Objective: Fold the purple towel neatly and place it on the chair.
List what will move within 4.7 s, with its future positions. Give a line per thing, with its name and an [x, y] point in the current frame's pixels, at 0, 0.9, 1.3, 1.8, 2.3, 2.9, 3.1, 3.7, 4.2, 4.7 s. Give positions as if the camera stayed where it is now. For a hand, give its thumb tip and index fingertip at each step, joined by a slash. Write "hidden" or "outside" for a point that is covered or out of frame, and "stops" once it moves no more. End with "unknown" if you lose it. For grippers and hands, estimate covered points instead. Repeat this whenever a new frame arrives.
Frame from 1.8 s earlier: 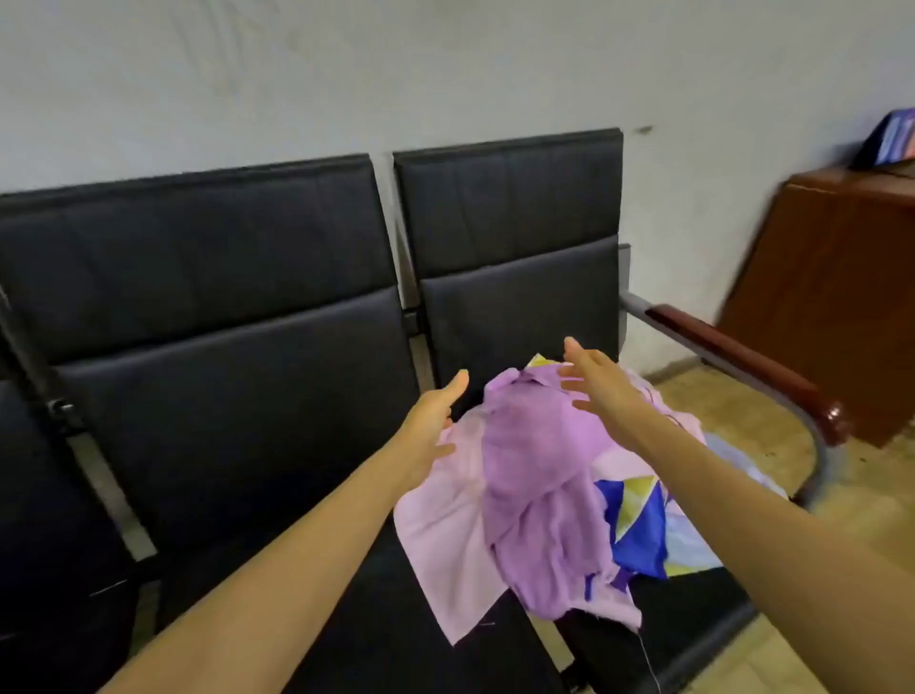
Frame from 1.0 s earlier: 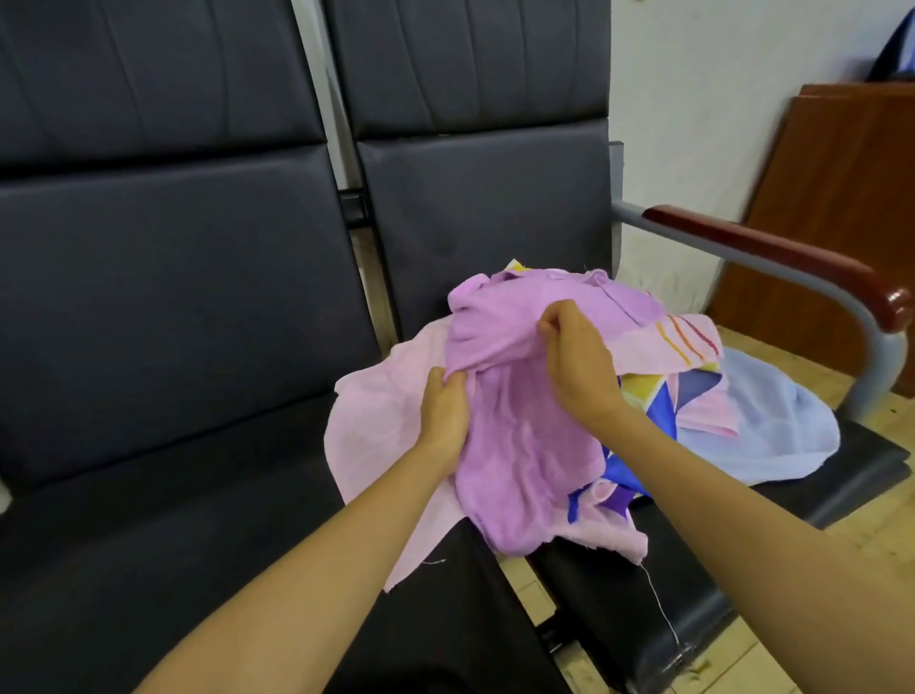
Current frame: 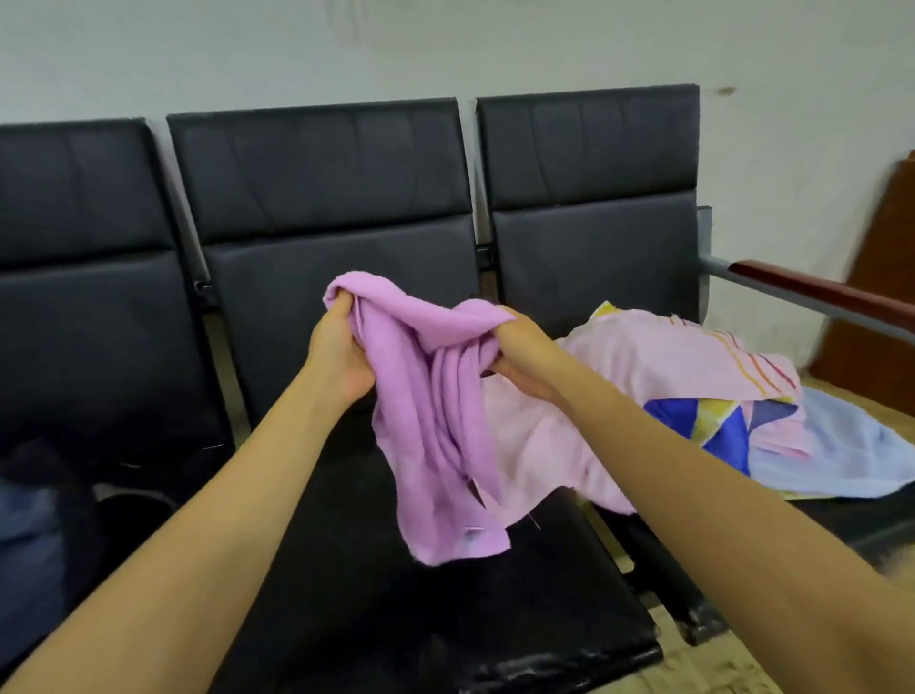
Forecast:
purple towel: [436, 401] [360, 459] [345, 488] [337, 558] [340, 582] [346, 554] [348, 572] [333, 547] [339, 549] [324, 550]
left hand: [356, 285]/[381, 297] [347, 496]/[352, 453] [328, 440]/[336, 449] [333, 416]/[352, 411] [315, 532]/[311, 486] [269, 491]/[280, 470] [381, 481]/[375, 468] [349, 487]/[342, 491] [351, 515]/[358, 492] [344, 501]/[350, 487]
right hand: [462, 335]/[451, 340] [410, 447]/[409, 445] [402, 403]/[426, 419] [370, 479]/[369, 469] [370, 453]/[363, 460] [399, 463]/[394, 466] [369, 464]/[365, 471] [390, 456]/[386, 469] [399, 496]/[400, 509] [385, 581]/[404, 555]

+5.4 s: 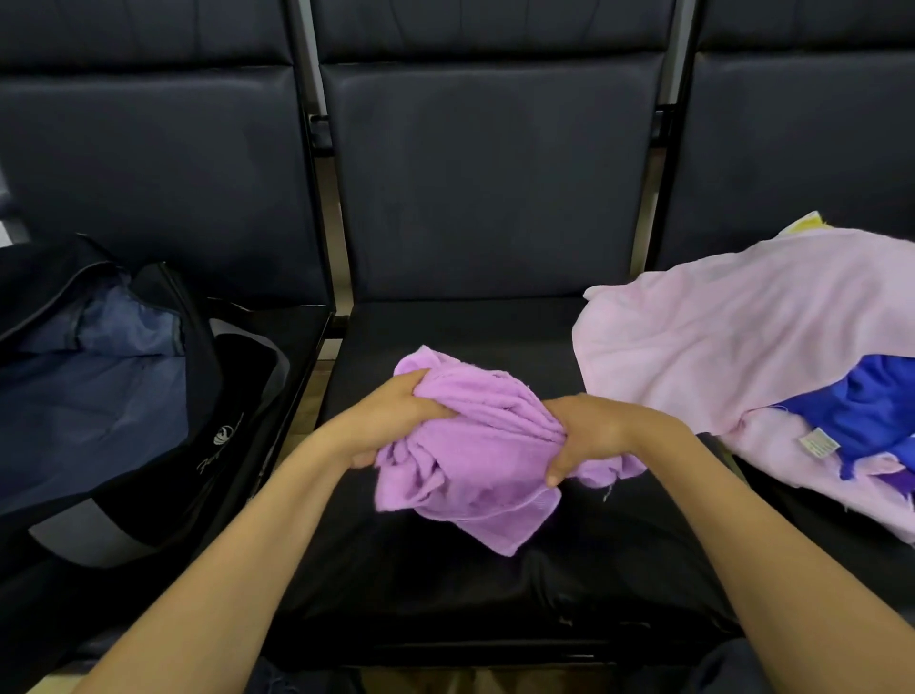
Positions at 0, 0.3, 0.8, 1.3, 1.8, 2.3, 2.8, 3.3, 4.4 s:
purple towel: [479, 446] [483, 446] [486, 446] [497, 437] [488, 395] [505, 380] [483, 224] [481, 438] [483, 440]
left hand: [473, 414]/[475, 386] [449, 435]/[438, 439] [463, 452]/[459, 429] [479, 404]/[484, 389] [432, 372]/[427, 374] [393, 304]/[390, 282] [366, 229]/[368, 216] [430, 511]/[414, 481] [396, 408]/[391, 402]
right hand: [546, 483]/[528, 446] [548, 391]/[530, 388] [547, 430]/[548, 422] [535, 447]/[526, 398] [550, 349]/[547, 347] [622, 324]/[587, 269] [597, 210]/[585, 185] [550, 508]/[551, 478] [588, 370]/[587, 373]

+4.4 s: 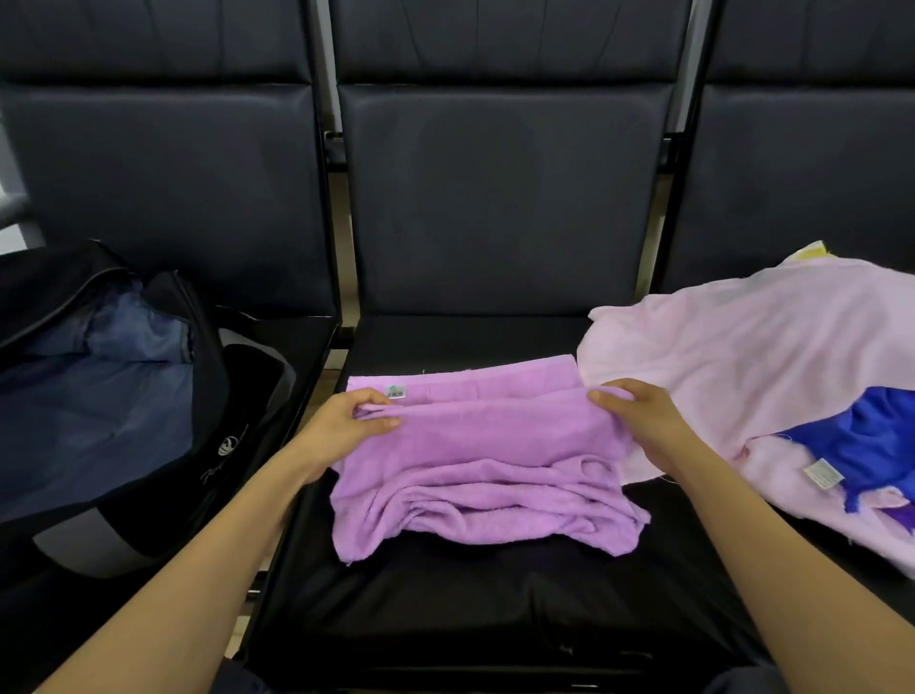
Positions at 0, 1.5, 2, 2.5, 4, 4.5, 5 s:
purple towel: [486, 458] [484, 412] [518, 242] [502, 383] [488, 448] [477, 450] [504, 450]
left hand: [400, 423]/[396, 417] [355, 311]/[351, 315] [280, 52]/[276, 56] [303, 167]/[287, 183] [378, 365]/[369, 372] [384, 431]/[371, 426] [441, 397]/[448, 360]
right hand: [592, 391]/[591, 395] [615, 304]/[608, 304] [791, 79]/[807, 66] [704, 170]/[688, 179] [602, 376]/[606, 377] [535, 434]/[545, 420] [556, 432]/[559, 433]

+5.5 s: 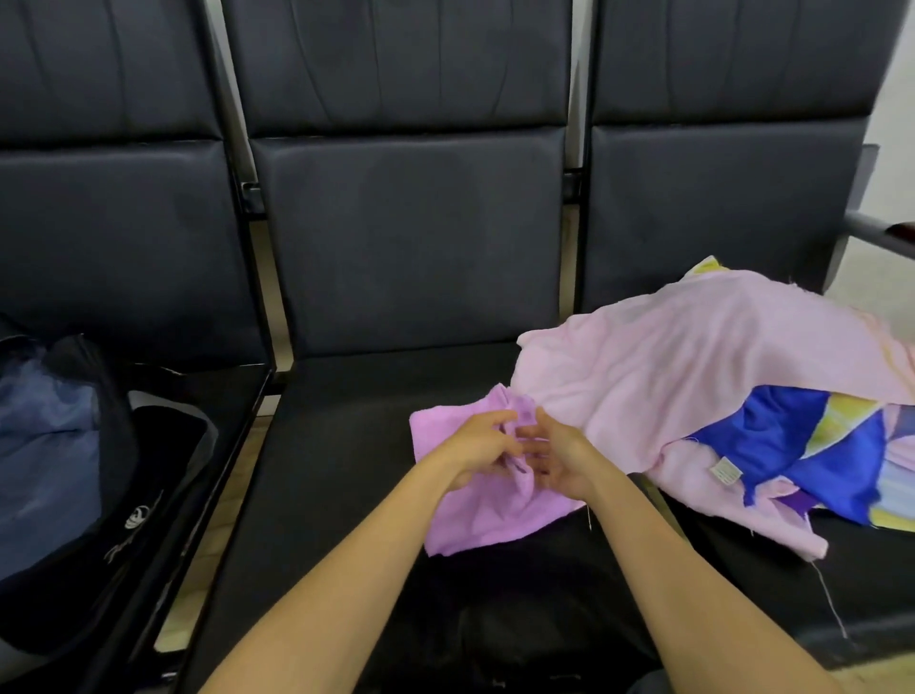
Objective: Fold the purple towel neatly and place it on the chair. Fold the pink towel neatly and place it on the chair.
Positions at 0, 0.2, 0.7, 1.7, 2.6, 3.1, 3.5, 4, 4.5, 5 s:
purple towel: [490, 494] [503, 492] [494, 473] [430, 417] [420, 455] [426, 445] [427, 449] [348, 359] [337, 362] [335, 358]
left hand: [519, 455]/[522, 416] [512, 445]/[519, 415] [433, 471]/[406, 457] [442, 362]/[437, 355] [377, 476]/[379, 404] [373, 457]/[360, 402] [385, 437]/[376, 433] [304, 366]/[285, 359] [300, 366]/[276, 357] [307, 388]/[319, 364]
right hand: [534, 410]/[509, 436] [517, 421]/[515, 432] [539, 444]/[522, 412] [492, 410]/[463, 440] [454, 461]/[448, 404] [477, 424]/[476, 396] [476, 421]/[472, 429] [391, 356]/[399, 329] [376, 351]/[387, 340] [399, 381]/[375, 347]

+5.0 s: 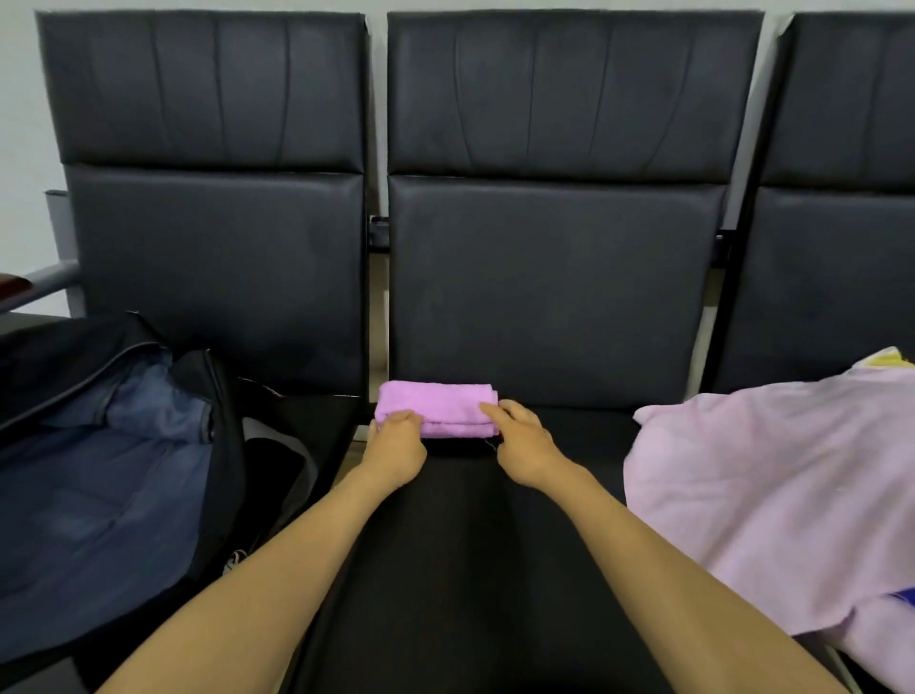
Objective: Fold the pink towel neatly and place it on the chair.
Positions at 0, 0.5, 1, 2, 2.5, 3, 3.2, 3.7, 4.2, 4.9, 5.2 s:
pink towel with orange and red stripes: [786, 479] [786, 479] outside outside outside [611, 539] [564, 572] [578, 588] [574, 576] [571, 592] [569, 612]
left hand: [407, 437]/[420, 411] [738, 551]/[704, 509] [787, 416]/[787, 420] outside [903, 481]/outside [593, 480]/[596, 488] [536, 533]/[512, 547] [562, 519]/[556, 504] [510, 448]/[518, 441] [495, 476]/[513, 493] [536, 575]/[520, 550]
right hand: [505, 445]/[482, 401] [831, 527]/[862, 506] [900, 499]/outside outside unknown

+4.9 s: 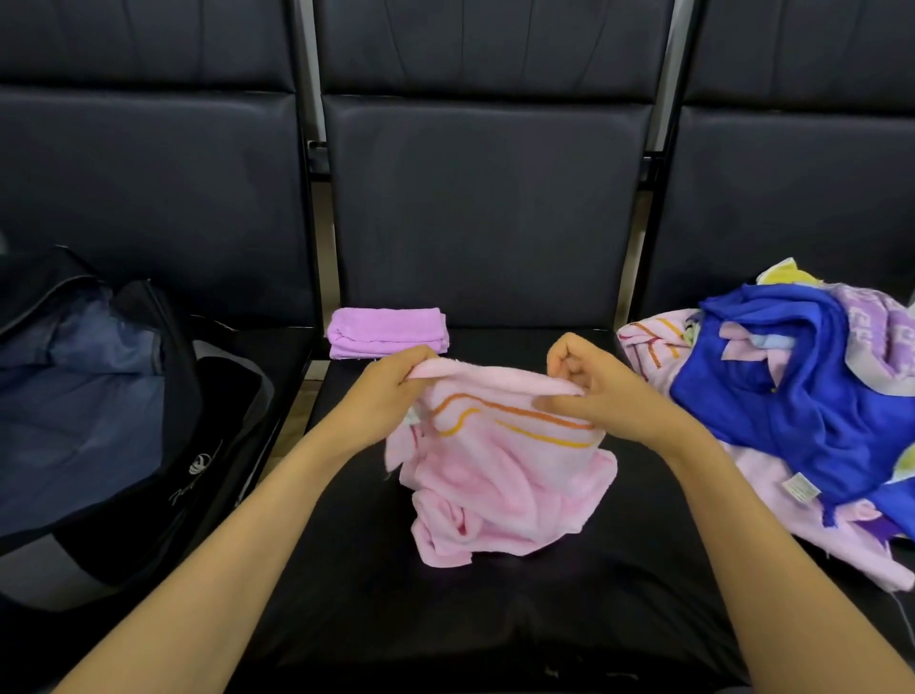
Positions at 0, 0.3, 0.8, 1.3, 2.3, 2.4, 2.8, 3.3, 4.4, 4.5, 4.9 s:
pink towel with orange and red stripes: [497, 458] [498, 478] [486, 468] [498, 460] [493, 478] [496, 479] [503, 449] [499, 462] [520, 472] [506, 482] [499, 317]
left hand: [431, 371]/[447, 383] [466, 445]/[455, 431] [469, 408]/[460, 409] [451, 411]/[454, 404] [443, 497]/[464, 450] [430, 494]/[418, 474] [452, 404]/[463, 375] [438, 493]/[428, 480] [381, 412]/[413, 373] [371, 383]/[374, 362] [361, 293]/[363, 276]
right hand: [532, 400]/[548, 381] [554, 428]/[555, 433] [538, 488]/[541, 463] [544, 430]/[540, 415] [552, 497]/[543, 456] [551, 462]/[554, 444] [545, 435]/[537, 410] [572, 424]/[573, 427] [666, 427]/[636, 371] [661, 436]/[627, 377] [637, 302]/[627, 267]

